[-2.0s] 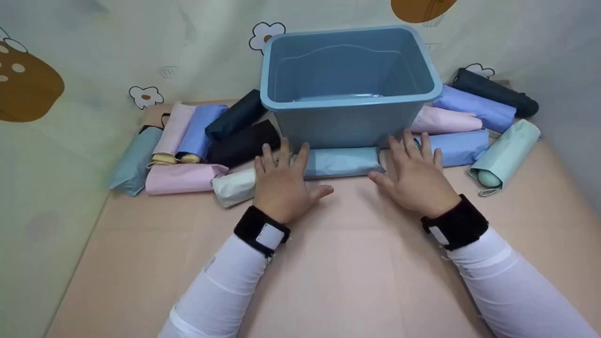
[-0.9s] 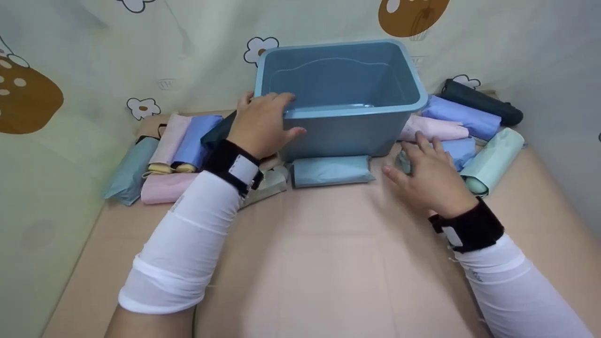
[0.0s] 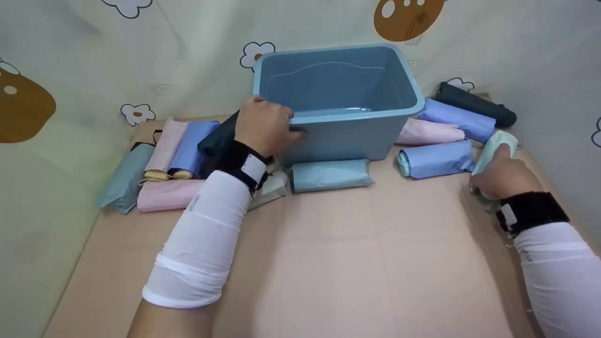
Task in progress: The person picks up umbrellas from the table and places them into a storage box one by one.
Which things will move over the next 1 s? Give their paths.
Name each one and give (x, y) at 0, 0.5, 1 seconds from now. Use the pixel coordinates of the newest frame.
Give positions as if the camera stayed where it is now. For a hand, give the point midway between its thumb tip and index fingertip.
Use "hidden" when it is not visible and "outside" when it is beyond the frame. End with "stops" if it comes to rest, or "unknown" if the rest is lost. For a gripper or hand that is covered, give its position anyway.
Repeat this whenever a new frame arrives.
mint green folded umbrella: (492, 155) (508, 92) (375, 77)
right hand: (493, 166) (516, 100) (383, 73)

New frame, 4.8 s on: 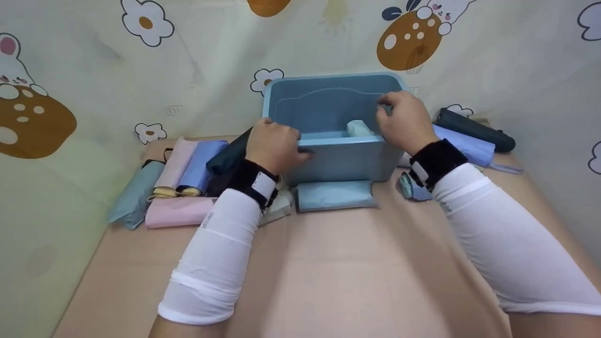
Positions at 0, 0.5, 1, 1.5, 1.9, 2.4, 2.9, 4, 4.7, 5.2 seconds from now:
light blue folded umbrella with mint end: (416, 188) (416, 188) (416, 188) (416, 188) (430, 183) (427, 183) (430, 186) (403, 190) (387, 139) (383, 93)
right hand: (375, 109) (431, 104) (432, 142) (436, 167) (428, 183) (427, 184) (430, 188) (399, 193) (385, 143) (381, 94)

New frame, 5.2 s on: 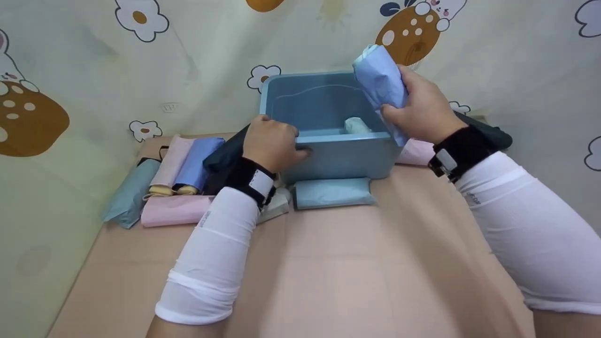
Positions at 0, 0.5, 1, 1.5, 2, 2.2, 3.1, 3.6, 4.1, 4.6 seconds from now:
light blue folded umbrella with mint end: (384, 87) (370, 90) (367, 100) (366, 107) (365, 111) (365, 114) (363, 119) (363, 121) (332, 130) (332, 130)
right hand: (379, 91) (368, 91) (371, 106) (372, 111) (372, 115) (371, 117) (372, 133) stops

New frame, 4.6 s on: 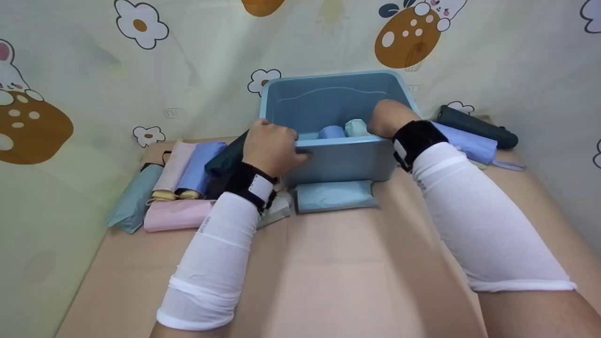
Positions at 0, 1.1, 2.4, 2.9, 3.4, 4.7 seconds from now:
pale pink folded umbrella: hidden (431, 156) (419, 155) (420, 157) (419, 158) (420, 162)
right hand: (372, 134) (445, 87) (416, 156) (415, 159) (418, 162) (423, 173)

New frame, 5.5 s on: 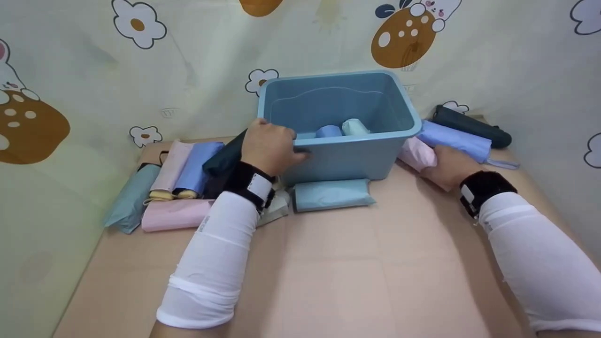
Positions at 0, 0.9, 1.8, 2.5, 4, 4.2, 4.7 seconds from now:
pale pink folded umbrella: (421, 156) (440, 120) (442, 76) (381, 72) (353, 94) (353, 95) (352, 101)
right hand: (422, 167) (438, 140) (436, 95) (379, 93) (358, 107) (358, 108) (357, 113)

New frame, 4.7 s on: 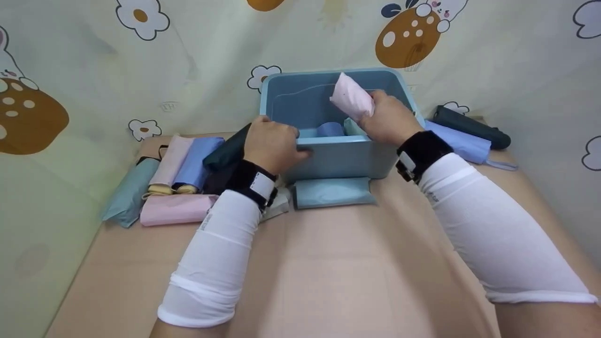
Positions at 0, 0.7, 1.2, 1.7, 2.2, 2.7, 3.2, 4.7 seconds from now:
pale pink folded umbrella: (355, 100) (353, 106) (351, 113) (349, 120) (347, 127) (345, 131) (342, 135) hidden
right hand: (360, 112) (360, 118) (358, 123) (356, 127) (354, 131) (354, 133) (355, 137) (359, 127)

